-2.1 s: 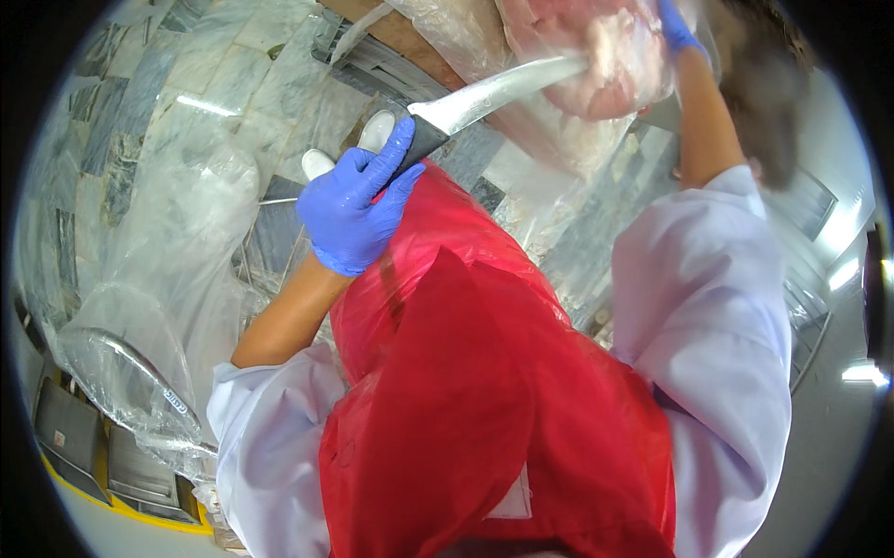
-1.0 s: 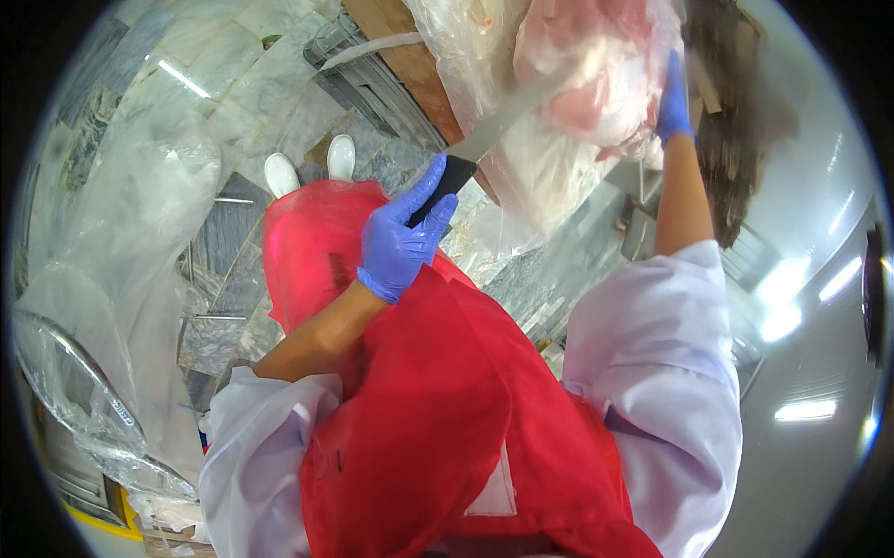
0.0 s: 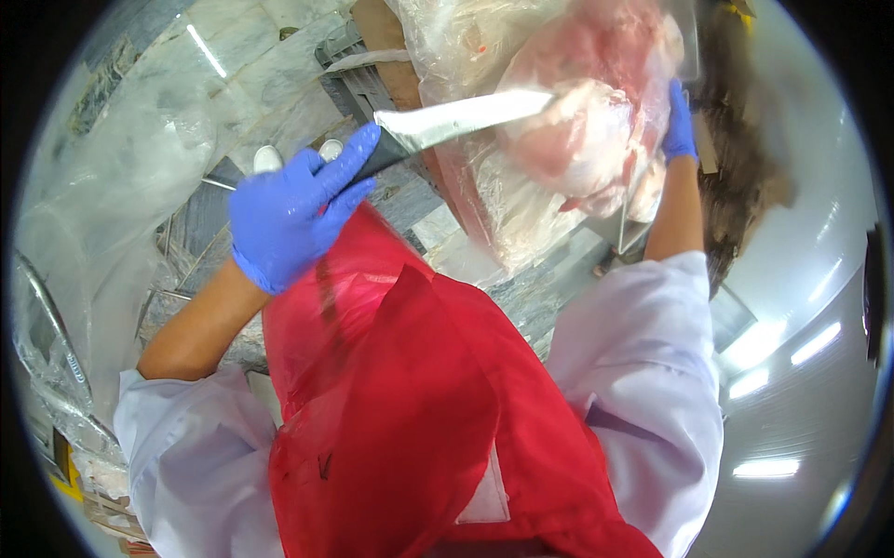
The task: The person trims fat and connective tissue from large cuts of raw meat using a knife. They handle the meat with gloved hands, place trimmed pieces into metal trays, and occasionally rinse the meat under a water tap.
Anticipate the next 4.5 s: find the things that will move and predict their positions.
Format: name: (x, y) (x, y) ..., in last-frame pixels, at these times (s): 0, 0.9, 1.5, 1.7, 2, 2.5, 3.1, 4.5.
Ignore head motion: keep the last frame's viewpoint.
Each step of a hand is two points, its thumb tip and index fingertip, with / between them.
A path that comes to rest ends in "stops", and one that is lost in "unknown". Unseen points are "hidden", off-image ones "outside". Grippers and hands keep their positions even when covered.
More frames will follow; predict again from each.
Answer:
black-handled butcher knife: (426, 127) (481, 127) (407, 107) (428, 123) (470, 119) (433, 77) (419, 105) outside
large cut of raw meat: (594, 105) (592, 106) (588, 113) (588, 119) (589, 114) (584, 113) (577, 122) (575, 129)
left hand: (352, 187)/(368, 134) (459, 199)/(432, 158) (324, 172)/(336, 107) (358, 196)/(369, 132) (426, 176)/(420, 127) (360, 149)/(373, 91) (348, 148)/(366, 97) (465, 6)/outside
right hand: (672, 77)/(659, 75) (670, 103)/(664, 100) (674, 73)/(658, 71) (672, 80)/(656, 79) (671, 89)/(652, 84) (676, 93)/(656, 87) (660, 83)/(649, 79) (668, 107)/(651, 104)

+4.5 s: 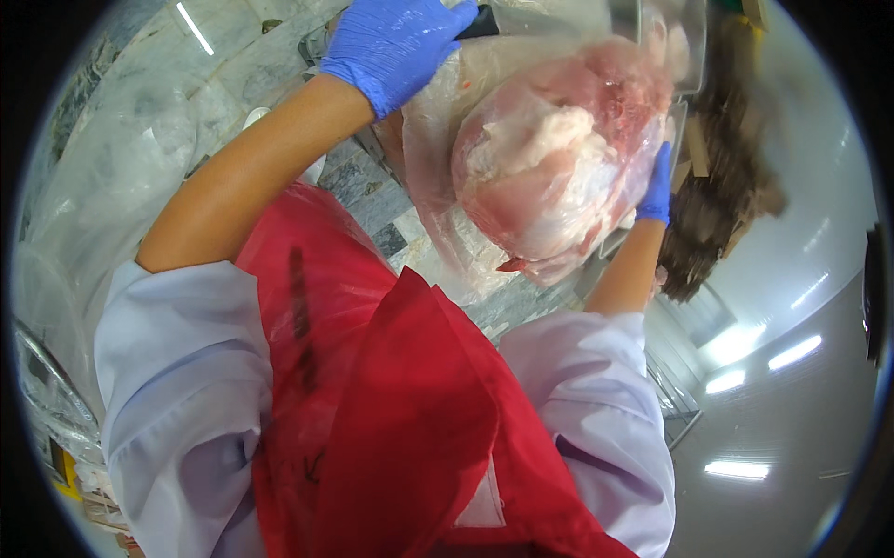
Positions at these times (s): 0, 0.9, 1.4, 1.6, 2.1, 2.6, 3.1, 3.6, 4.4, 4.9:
black-handled butcher knife: (510, 21) (486, 30) (486, 30) (486, 30) (486, 30) (494, 37) (474, 2) (422, 40) (445, 206) (424, 176)
large cut of raw meat: (562, 153) (554, 160) (542, 157) (532, 145) (526, 137) (521, 140) (525, 139) (534, 151) (544, 157) (565, 148)
clear plastic meat wrapper: (608, 160) (589, 162) (581, 158) (574, 155) (567, 150) (556, 163) (565, 165) (573, 171) (582, 173) (595, 170)
left hand: (452, 40)/(454, 8) (549, 128)/(574, 121) (576, 120)/(585, 118) (545, 106)/(547, 105) (540, 48)/(545, 51) (441, 19)/outside outside outside (331, 250)/(384, 175) (355, 240)/(384, 197)
right hand: (662, 143)/(645, 134) (652, 131)/(638, 119) (639, 123)/(616, 116) (636, 119)/(620, 111) (635, 125)/(620, 116) (635, 141)/(623, 134) (636, 131)/(630, 130) (660, 119)/(650, 124) (608, 189)/(597, 181) (629, 182)/(603, 171)

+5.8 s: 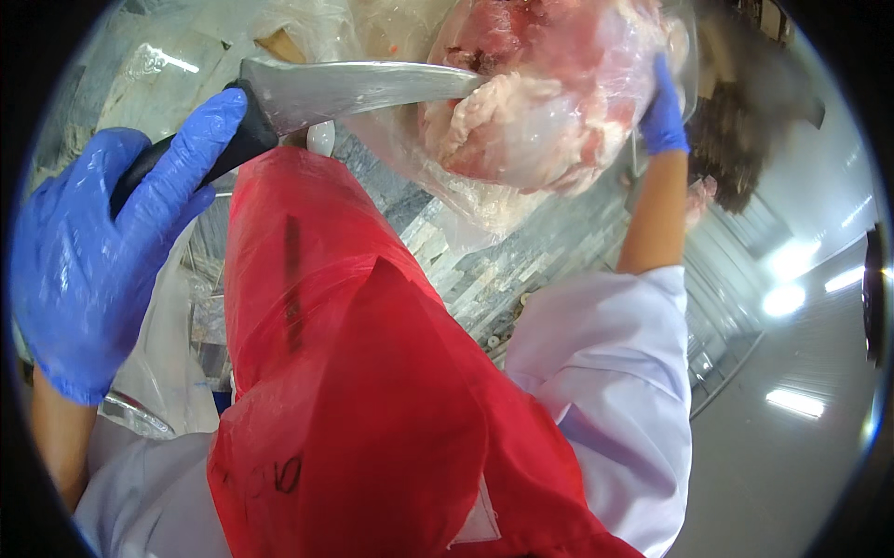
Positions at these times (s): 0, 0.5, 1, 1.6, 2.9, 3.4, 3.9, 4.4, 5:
black-handled butcher knife: (310, 92) (357, 157) (352, 177) (319, 119) (314, 135) (317, 112) outside (509, 38) (340, 65)
large cut of raw meat: (545, 84) (539, 85) (547, 74) (540, 55) (510, 84) (537, 80) (518, 85) (496, 81) (511, 91)
clear plastic meat wrapper: (594, 105) (587, 94) (592, 86) (594, 78) (548, 118) (564, 122) (532, 138) (506, 147) (518, 156)
left hand: (187, 196)/(234, 104) (266, 204)/(297, 152) (301, 249)/(299, 201) (260, 204)/(255, 145) (254, 213)/(246, 178) (247, 189)/(236, 139) unknown
right hand: (653, 54)/(630, 51) (641, 48)/(620, 46) (645, 51)/(619, 45) (657, 31)/(634, 25) (522, 112)/(548, 51) (521, 140)/(536, 151) (591, 102)/(620, 97) (588, 83)/(620, 92) (613, 71)/(641, 67)

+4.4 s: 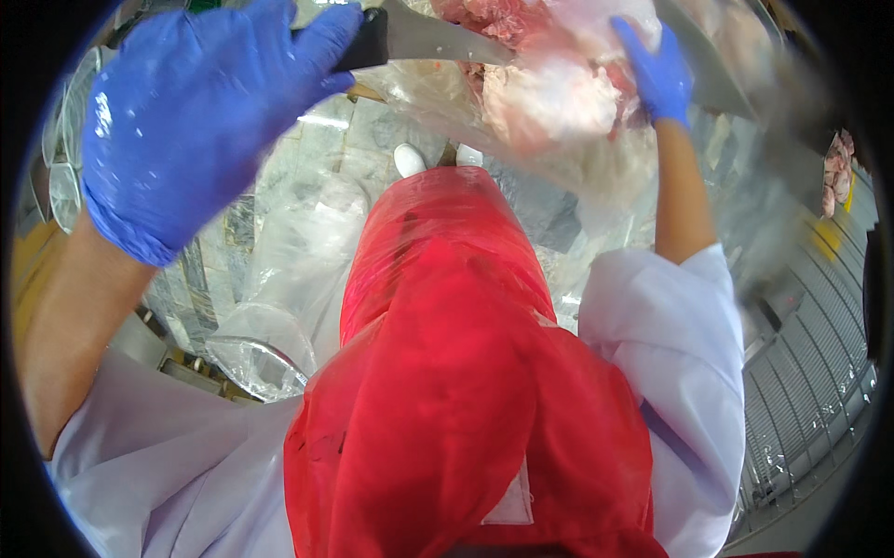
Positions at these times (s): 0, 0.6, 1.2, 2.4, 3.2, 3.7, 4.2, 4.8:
black-handled butcher knife: (408, 35) (410, 93) (423, 128) (406, 119) (428, 60) (455, 107) (371, 126) (367, 131)
clear plastic meat wrapper: (587, 119) (594, 122) (599, 132) (603, 123) (599, 130) (600, 140) (582, 152) (579, 131)
left hand: (300, 78)/(364, 1) (367, 128)/(355, 99) (387, 176)/(371, 137) (364, 175)/(345, 137) (372, 76)/(355, 67) (403, 125)/(399, 144) (333, 165)/(354, 196) (335, 182)/(357, 201)
right hand: (617, 29)/(661, 27) (621, 5)/outside (616, 0)/outside (620, 7)/outside (649, 17)/(658, 15) (650, 28)/(650, 10) (537, 109)/(565, 54) (552, 70)/(570, 59)

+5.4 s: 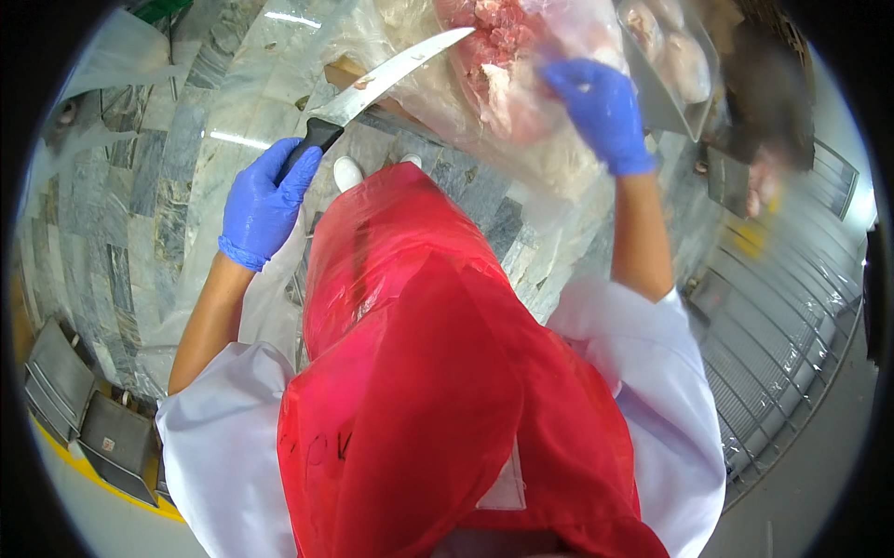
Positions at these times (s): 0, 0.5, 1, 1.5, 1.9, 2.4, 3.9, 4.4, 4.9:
black-handled butcher knife: (356, 96) (443, 39) (507, 57) (501, 113) (466, 109) (491, 92) outside outside (599, 9)
large cut of raw meat: (528, 59) (538, 69) (524, 63) (491, 53) (545, 64) (545, 64) (492, 65) (539, 52) (545, 46)
clear plastic meat wrapper: (552, 119) (549, 119) (553, 126) (554, 132) (559, 141) (526, 136) (469, 100) (504, 87) (526, 78)
left hand: (314, 157)/(304, 156) (361, 57)/(383, 8) (430, 69)/(437, 21) (457, 128)/(451, 101) (403, 145)/(389, 97) (412, 124)/(405, 62) outside outside outside
right hand: (547, 74)/(548, 72) (558, 113)/(559, 102) (604, 64)/(614, 55) (597, 62)/(584, 47) (592, 133)/(598, 132) (551, 120)/(548, 122) (594, 25)/(582, 15) (591, 87)/(585, 86) (565, 76)/(598, 82)

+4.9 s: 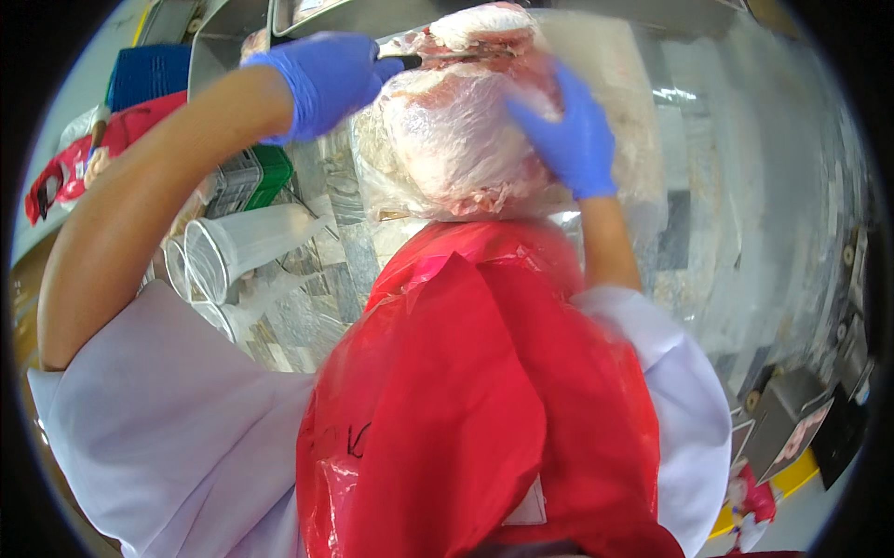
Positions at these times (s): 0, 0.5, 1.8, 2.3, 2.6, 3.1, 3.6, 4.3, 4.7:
black-handled butcher knife: (436, 57) (478, 100) hidden hidden hidden hidden hidden hidden hidden
clear plastic meat wrapper: (482, 146) (518, 153) (656, 221) (788, 158) hidden hidden hidden hidden hidden
left hand: (388, 87)/(368, 77) (458, 146)/(436, 148) (389, 179)/(364, 175) (535, 269)/(521, 274) (672, 137)/(658, 142) (724, 185)/(711, 193) (735, 148)/(727, 159) unknown
right hand: (513, 109)/(561, 71) (518, 118)/(568, 79) (684, 206)/(682, 198) (786, 166)/(782, 164) (828, 196)/(824, 195) unknown

